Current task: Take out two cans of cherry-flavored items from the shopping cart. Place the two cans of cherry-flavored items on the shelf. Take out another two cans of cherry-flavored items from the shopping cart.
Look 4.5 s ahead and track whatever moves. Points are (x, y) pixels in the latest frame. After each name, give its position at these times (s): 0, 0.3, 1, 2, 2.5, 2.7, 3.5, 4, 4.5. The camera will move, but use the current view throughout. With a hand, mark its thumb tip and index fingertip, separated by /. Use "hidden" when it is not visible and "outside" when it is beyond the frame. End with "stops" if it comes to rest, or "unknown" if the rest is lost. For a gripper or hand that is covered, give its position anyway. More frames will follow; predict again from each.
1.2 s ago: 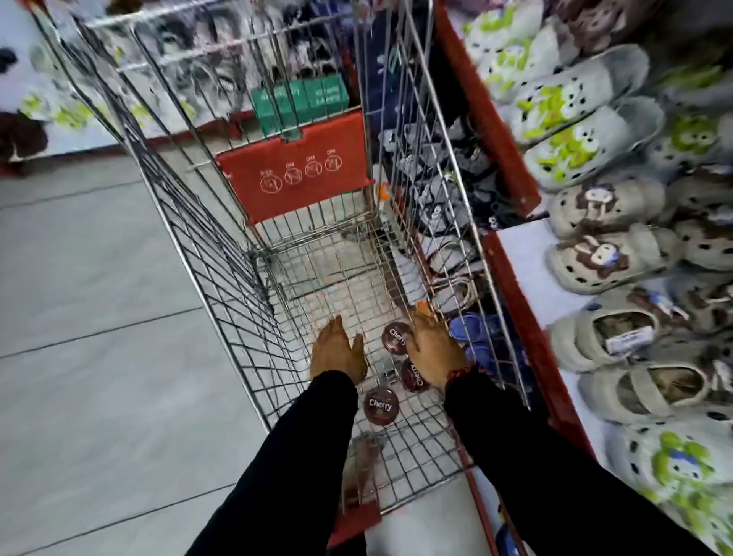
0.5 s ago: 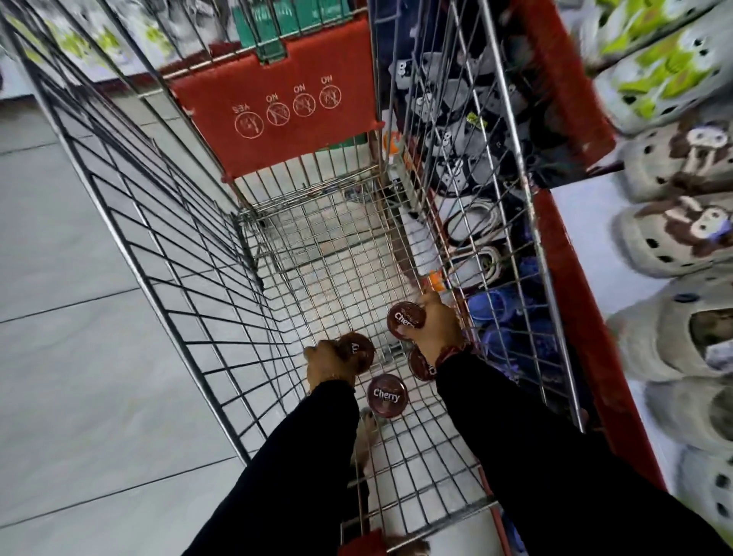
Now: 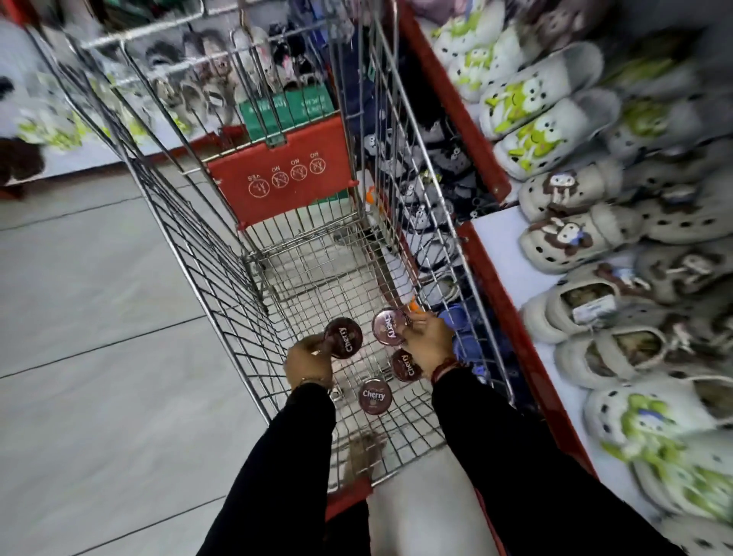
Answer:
round dark red Cherry tin: (342, 337) (346, 324) outside hidden hidden hidden hidden hidden hidden
round dark red Cherry tin: (389, 326) (417, 319) outside hidden hidden hidden hidden hidden hidden
left hand: (331, 337)/(325, 339) (329, 328)/(321, 328) outside unknown
right hand: (400, 330)/(407, 322) (439, 331)/(446, 317) outside unknown

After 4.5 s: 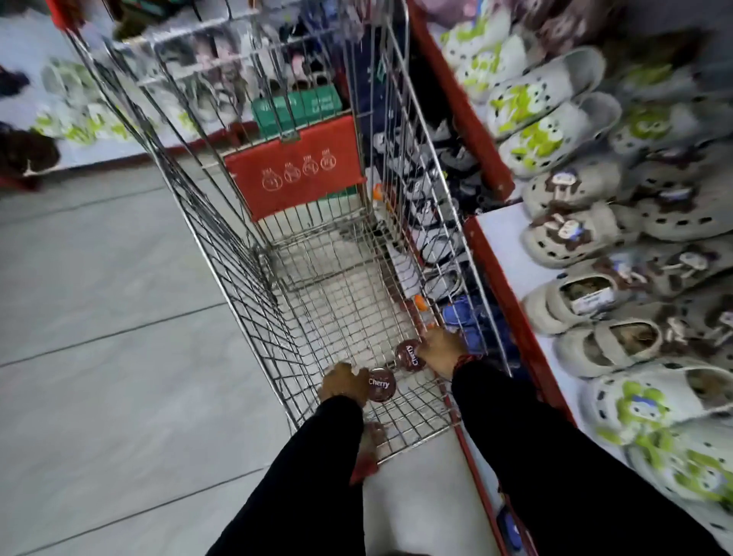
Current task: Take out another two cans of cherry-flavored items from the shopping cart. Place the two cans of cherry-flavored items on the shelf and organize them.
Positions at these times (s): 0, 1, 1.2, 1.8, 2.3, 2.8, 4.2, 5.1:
round dark red Cherry tin: (380, 384) (377, 377) (368, 370) (398, 326) outside hidden hidden hidden
round dark red Cherry tin: (410, 355) (408, 356) (410, 350) (483, 304) hidden hidden hidden hidden
left hand: (364, 369)/(350, 375) (372, 376)/(362, 376) (361, 364)/(351, 366) (391, 332)/(372, 323) outside unknown
right hand: (418, 350)/(423, 351) (419, 344)/(428, 339) (419, 344)/(429, 339) (509, 329)/(516, 310) unknown

